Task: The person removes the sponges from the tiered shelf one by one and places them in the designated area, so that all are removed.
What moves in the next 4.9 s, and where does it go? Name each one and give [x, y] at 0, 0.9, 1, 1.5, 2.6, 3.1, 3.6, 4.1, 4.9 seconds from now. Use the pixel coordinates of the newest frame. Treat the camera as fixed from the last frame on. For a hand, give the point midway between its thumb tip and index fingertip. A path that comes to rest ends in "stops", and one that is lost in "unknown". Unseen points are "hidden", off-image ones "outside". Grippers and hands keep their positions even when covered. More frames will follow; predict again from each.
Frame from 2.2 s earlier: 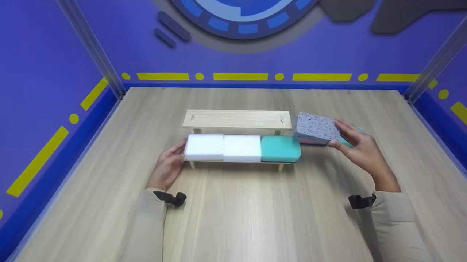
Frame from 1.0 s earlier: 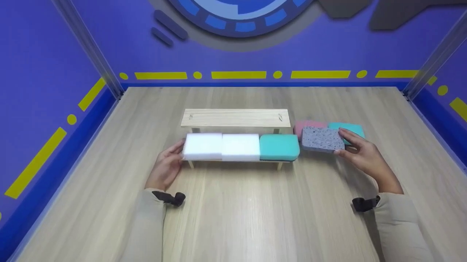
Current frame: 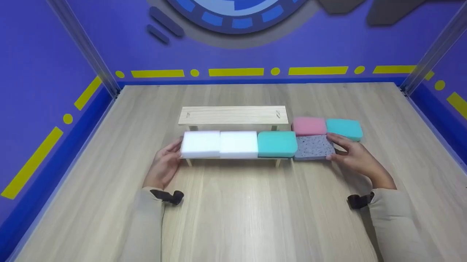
right hand: [329, 149] [332, 150] [332, 150] [330, 145] [304, 141] [292, 144] [286, 146] [284, 148] [284, 149]

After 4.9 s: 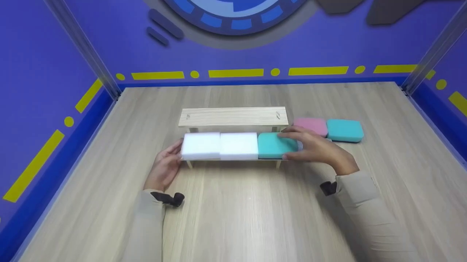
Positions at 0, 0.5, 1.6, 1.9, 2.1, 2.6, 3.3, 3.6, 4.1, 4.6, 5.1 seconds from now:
teal sponge: [278, 146] [279, 145] [289, 146] [293, 146] [296, 145] [304, 145] [316, 144] [322, 144] [333, 145] [341, 145] [345, 146]
right hand: [284, 150] [285, 150] [296, 150] [300, 150] [303, 149] [311, 149] [322, 148] [328, 147] [338, 149] [346, 149] [351, 150]

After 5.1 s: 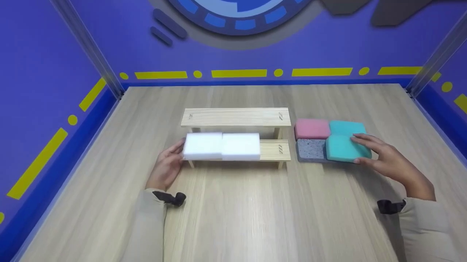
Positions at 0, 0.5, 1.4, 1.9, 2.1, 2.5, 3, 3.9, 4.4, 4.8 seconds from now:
teal sponge: [348, 148] [356, 148] [361, 150] [361, 150] [361, 151] stops
right hand: [354, 152] [361, 151] [366, 153] [367, 153] [366, 154] [365, 155] [362, 156] [362, 147] [352, 142] [337, 138]

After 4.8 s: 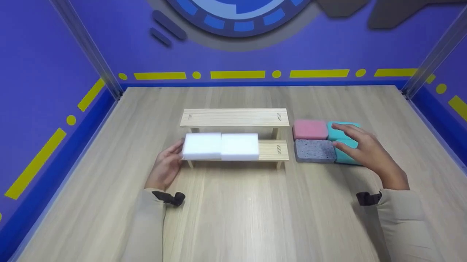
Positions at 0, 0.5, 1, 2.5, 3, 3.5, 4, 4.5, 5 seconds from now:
white sponge: [240, 146] [240, 146] [240, 146] [240, 146] [241, 147] [244, 150] [252, 153] [259, 153] [275, 151]
right hand: [335, 138] [310, 137] [284, 140] [248, 149] [250, 150] [253, 154] [261, 156] [268, 157] [283, 157]

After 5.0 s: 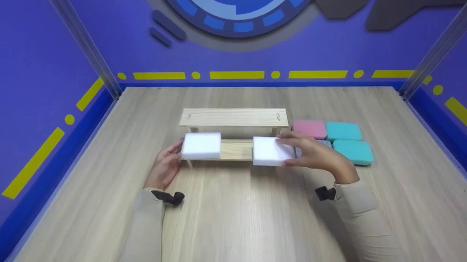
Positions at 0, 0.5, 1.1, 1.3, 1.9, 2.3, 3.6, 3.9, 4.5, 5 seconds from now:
white sponge: [274, 151] [289, 151] [304, 155] [309, 156] [316, 163] [317, 167] stops
right hand: [283, 157] [298, 157] [314, 161] [317, 162] [324, 168] [325, 172] [324, 175] [324, 175] [325, 174] [324, 168]

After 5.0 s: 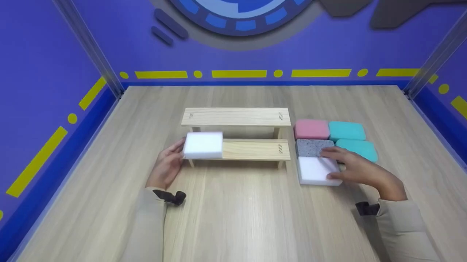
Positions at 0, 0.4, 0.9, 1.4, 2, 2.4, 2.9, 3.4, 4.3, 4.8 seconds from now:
right hand: [326, 169] [322, 159] [308, 150] [288, 143] [265, 141] [252, 141] [235, 143] [221, 146] [214, 148] [216, 151]

